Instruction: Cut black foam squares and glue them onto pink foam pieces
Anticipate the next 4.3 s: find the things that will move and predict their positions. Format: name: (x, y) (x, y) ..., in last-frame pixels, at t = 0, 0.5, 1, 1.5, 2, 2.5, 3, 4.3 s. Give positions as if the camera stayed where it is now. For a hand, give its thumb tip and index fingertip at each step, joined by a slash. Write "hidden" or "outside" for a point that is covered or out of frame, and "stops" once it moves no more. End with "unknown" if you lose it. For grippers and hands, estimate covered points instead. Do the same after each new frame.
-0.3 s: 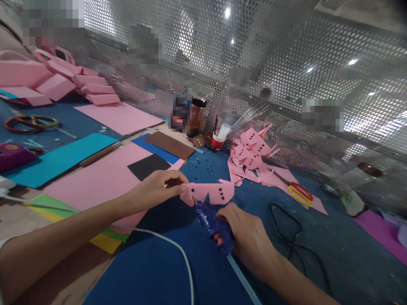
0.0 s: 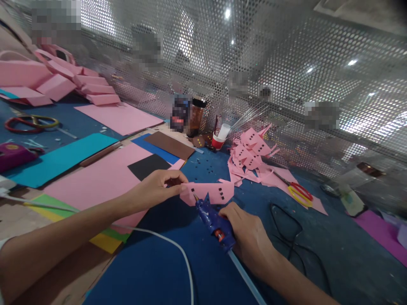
pink foam glasses with black squares: (207, 192) (207, 192) (207, 193) (207, 192) (207, 191) (206, 188) (194, 157) (190, 153)
blue hot glue gun: (216, 225) (216, 224) (216, 223) (216, 224) (216, 224) (221, 220) (230, 207) (227, 209)
left hand: (189, 186)/(187, 191) (188, 186)/(187, 191) (189, 187)/(187, 191) (189, 186)/(187, 191) (189, 185)/(187, 191) (188, 184)/(186, 189) (174, 164)/(175, 167) (172, 160)/(171, 164)
right hand: (223, 227)/(220, 222) (227, 227)/(221, 223) (228, 228)/(223, 225) (230, 228)/(225, 226) (231, 227)/(226, 227) (230, 228)/(223, 220) (223, 215)/(228, 219) (224, 218)/(233, 223)

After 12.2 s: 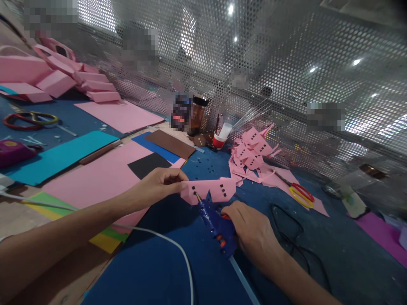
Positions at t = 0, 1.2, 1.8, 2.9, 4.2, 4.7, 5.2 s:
right hand: (229, 219)/(223, 217) (230, 220)/(223, 216) (231, 218)/(224, 217) (226, 226)/(223, 220) (227, 224)/(226, 224) stops

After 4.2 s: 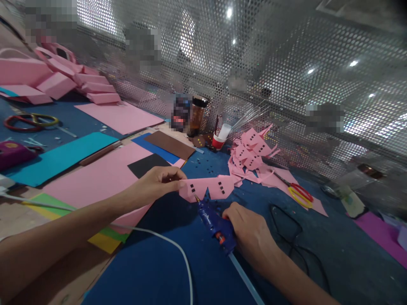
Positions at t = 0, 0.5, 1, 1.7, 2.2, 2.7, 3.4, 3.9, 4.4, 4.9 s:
pink foam glasses with black squares: (207, 186) (207, 186) (207, 186) (206, 184) (196, 159) (183, 147) (187, 149) (191, 152) (202, 169) (206, 174)
blue hot glue gun: (217, 225) (217, 225) (218, 224) (222, 221) (231, 210) (231, 205) (227, 206) (231, 208) (228, 220) (224, 218)
left hand: (187, 183)/(187, 188) (188, 183)/(187, 187) (187, 182)/(187, 187) (186, 181)/(185, 185) (177, 165)/(177, 168) (167, 156)/(167, 159) (169, 157)/(169, 160) (172, 160)/(172, 162) (183, 174)/(185, 178) (188, 179)/(188, 182)
right hand: (226, 224)/(225, 224) (228, 223)/(227, 225) (231, 223)/(228, 226) (229, 224)/(226, 221) (225, 218)/(231, 219) (228, 214)/(235, 218) (224, 214)/(233, 218) (225, 216)/(234, 221) (223, 223)/(225, 221) (226, 222)/(224, 216)

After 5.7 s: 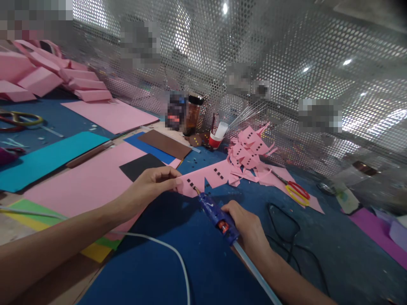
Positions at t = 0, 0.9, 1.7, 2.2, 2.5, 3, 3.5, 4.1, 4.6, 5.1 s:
pink foam glasses with black squares: (203, 177) (204, 178) (197, 170) (209, 182) (230, 202) (252, 214) (261, 245) (266, 260) (261, 255) (257, 251)
blue hot glue gun: (219, 218) (218, 220) (253, 209) (284, 234) (283, 237) (282, 231) (287, 237) (307, 272) stops
left hand: (185, 180)/(185, 186) (184, 182)/(184, 187) (178, 172)/(178, 177) (186, 186)/(187, 181) (206, 201)/(206, 196) (229, 209)/(228, 205) (235, 234)/(234, 230) (241, 248)/(236, 243) (243, 246)/(235, 237) (235, 236)/(233, 234)
right hand: (229, 227)/(222, 219) (228, 228)/(220, 221) (260, 221)/(252, 202) (289, 245)/(287, 230) (287, 247)/(284, 232) (285, 243)/(284, 227) (297, 242)/(293, 223) (299, 236)/(283, 236) (295, 232)/(283, 239) (294, 229)/(281, 238)

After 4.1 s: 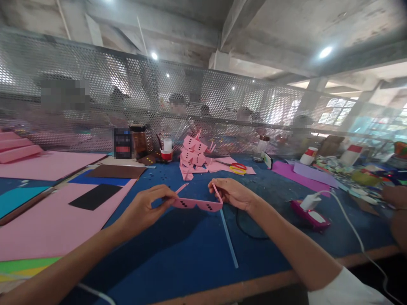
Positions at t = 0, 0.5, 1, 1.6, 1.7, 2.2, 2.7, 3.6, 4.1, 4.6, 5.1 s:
pink foam glasses with black squares: (198, 203) (196, 203) (194, 203) (193, 205) (192, 205) (187, 200) (185, 202) (188, 199) (189, 200) (189, 203) (188, 205)
left hand: (176, 200)/(178, 203) (177, 198)/(177, 200) (173, 197)/(176, 199) (170, 198)/(174, 200) (170, 198)/(173, 201) (166, 195)/(169, 198) (166, 195)/(169, 198) (163, 193)/(167, 192) (161, 195)/(162, 197) (160, 199)/(166, 198) (162, 199)/(167, 199)
right hand: (212, 181)/(210, 188) (212, 182)/(212, 191) (212, 180)/(212, 192) (212, 181)/(213, 193) (211, 183)/(213, 193) (215, 181)/(210, 183) (207, 196)/(205, 196) (211, 191)/(209, 193) (211, 191)/(209, 193) (211, 192)/(209, 194) (209, 195)/(208, 196)

